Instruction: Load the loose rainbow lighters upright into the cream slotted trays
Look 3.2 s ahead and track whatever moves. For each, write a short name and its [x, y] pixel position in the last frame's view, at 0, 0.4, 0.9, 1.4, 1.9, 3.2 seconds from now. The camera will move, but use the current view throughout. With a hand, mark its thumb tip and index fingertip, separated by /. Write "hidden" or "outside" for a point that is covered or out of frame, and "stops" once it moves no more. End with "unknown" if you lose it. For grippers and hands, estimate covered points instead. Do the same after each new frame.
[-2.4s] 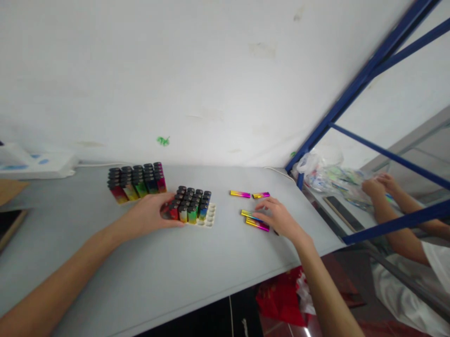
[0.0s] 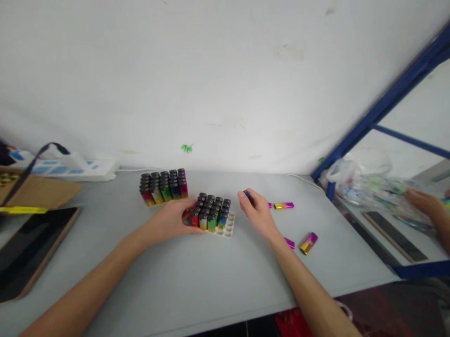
blue and yellow lighter: [249, 197] [250, 199] [239, 211] [222, 222] stops
magenta and gold lighter: [283, 205] [283, 205] [283, 205] [283, 205] [284, 204] [247, 196]
right hand: [237, 193]/[244, 208] [240, 197]/[247, 209] [232, 205]/[246, 217] [213, 229]/[227, 232] [271, 203]/[270, 200] [239, 189]/[237, 198]

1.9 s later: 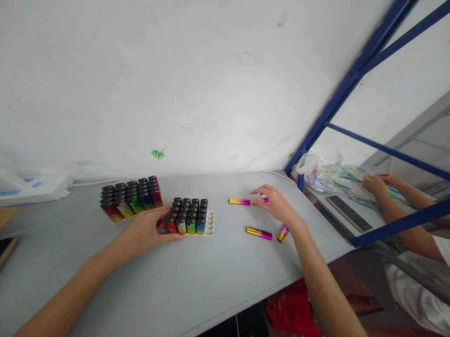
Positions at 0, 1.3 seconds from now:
magenta and gold lighter: [261, 200] [223, 197]
right hand: [249, 201]/[249, 197] [216, 191]/[216, 200]

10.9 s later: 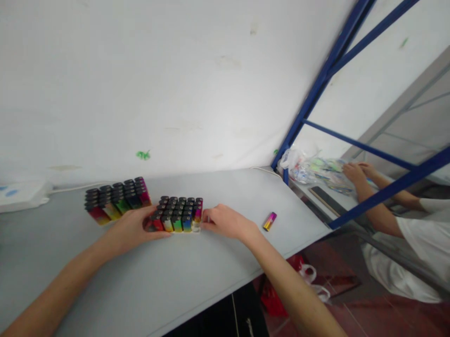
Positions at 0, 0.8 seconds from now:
magenta and gold lighter: [269, 221] [237, 202]
right hand: [201, 226]/[206, 228] [233, 202]/[235, 203]

